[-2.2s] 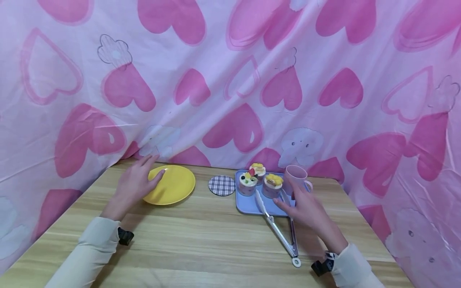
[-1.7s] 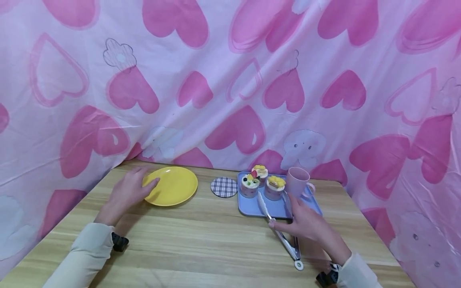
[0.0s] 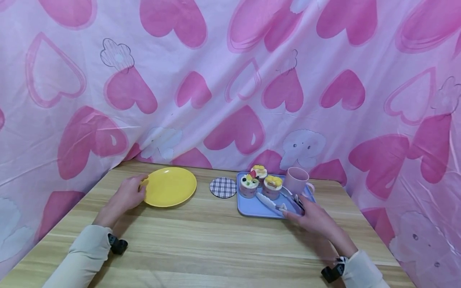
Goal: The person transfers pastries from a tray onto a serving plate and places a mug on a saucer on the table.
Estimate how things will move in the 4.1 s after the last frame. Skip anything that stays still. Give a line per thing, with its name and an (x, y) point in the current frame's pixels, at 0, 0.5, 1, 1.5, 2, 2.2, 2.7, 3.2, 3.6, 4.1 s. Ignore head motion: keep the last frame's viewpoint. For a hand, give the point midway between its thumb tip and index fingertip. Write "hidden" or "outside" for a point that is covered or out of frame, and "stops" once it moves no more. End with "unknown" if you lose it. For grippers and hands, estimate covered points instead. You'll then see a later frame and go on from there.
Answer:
metal tongs with white tips: (290, 206) (290, 204) (290, 201) (291, 199) (291, 196) (291, 194) (292, 191) (293, 185) (287, 181) (277, 179)
small cake with yellow mango topping: (272, 186) (272, 186) (273, 186) (273, 184) (273, 181) (275, 178) (275, 175) (276, 170) (271, 164) (260, 162)
right hand: (292, 205) (293, 206) (293, 206) (293, 205) (294, 201) (295, 198) (296, 195) (294, 190) (291, 186) (279, 182)

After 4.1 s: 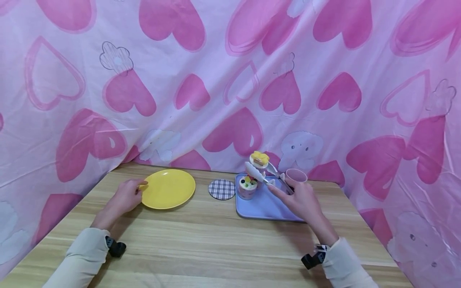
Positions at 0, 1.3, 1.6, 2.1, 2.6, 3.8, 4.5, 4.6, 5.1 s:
metal tongs with white tips: (275, 180) (244, 183) (240, 182) (232, 182) (224, 183) (210, 186) (199, 188) (198, 188) (194, 185)
small cake with yellow mango topping: (259, 163) (229, 166) (225, 165) (215, 167) (207, 170) (194, 175) (184, 178) (184, 178) (180, 176)
right hand: (278, 184) (247, 188) (243, 185) (232, 191) (224, 190) (210, 198) (199, 199) (199, 198) (195, 196)

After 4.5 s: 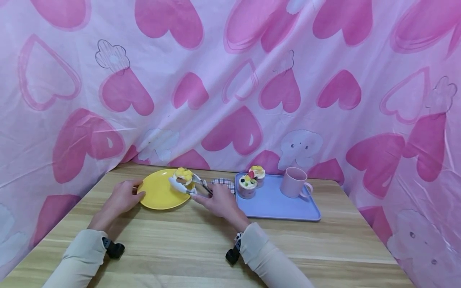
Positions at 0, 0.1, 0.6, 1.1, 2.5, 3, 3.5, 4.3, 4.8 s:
metal tongs with white tips: (198, 188) (197, 188) (193, 185) (191, 186) (206, 190) (210, 190) (220, 191) (236, 195) (249, 196)
right hand: (199, 199) (198, 199) (195, 196) (193, 197) (206, 199) (211, 196) (219, 197) (235, 202) (249, 205)

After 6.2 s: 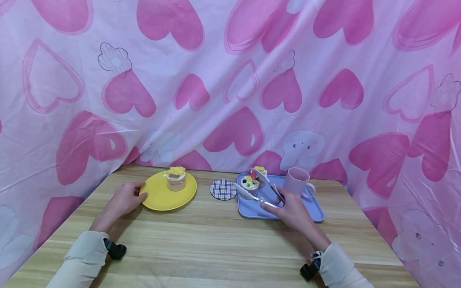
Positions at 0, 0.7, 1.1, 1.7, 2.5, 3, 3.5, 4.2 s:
right hand: (268, 202) (268, 204) (268, 205) (269, 206) (273, 213) (273, 212) (270, 210) (265, 209)

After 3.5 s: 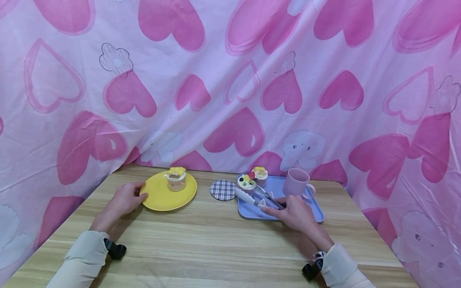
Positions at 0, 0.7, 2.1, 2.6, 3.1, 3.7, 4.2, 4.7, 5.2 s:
metal tongs with white tips: (267, 200) (263, 200) (244, 201) (238, 201) (229, 201) (218, 202) (212, 201) (205, 202) (199, 203)
small cake with strawberry and mixed fruit topping: (246, 186) (242, 187) (226, 191) (219, 191) (211, 190) (199, 191) (194, 190) (184, 191) (177, 192)
right hand: (270, 211) (265, 210) (248, 213) (240, 211) (232, 208) (224, 215) (217, 215) (209, 214) (201, 215)

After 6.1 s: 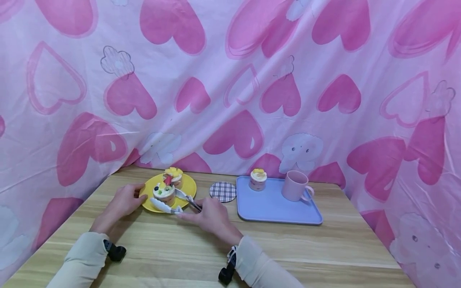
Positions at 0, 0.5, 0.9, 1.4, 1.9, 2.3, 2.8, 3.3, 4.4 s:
metal tongs with white tips: (184, 206) (191, 206) (196, 207) (210, 210) (224, 210) (236, 206) (248, 196) (259, 186) (274, 185)
right hand: (186, 219) (195, 221) (200, 221) (213, 222) (225, 222) (237, 216) (248, 204) (259, 199) (275, 197)

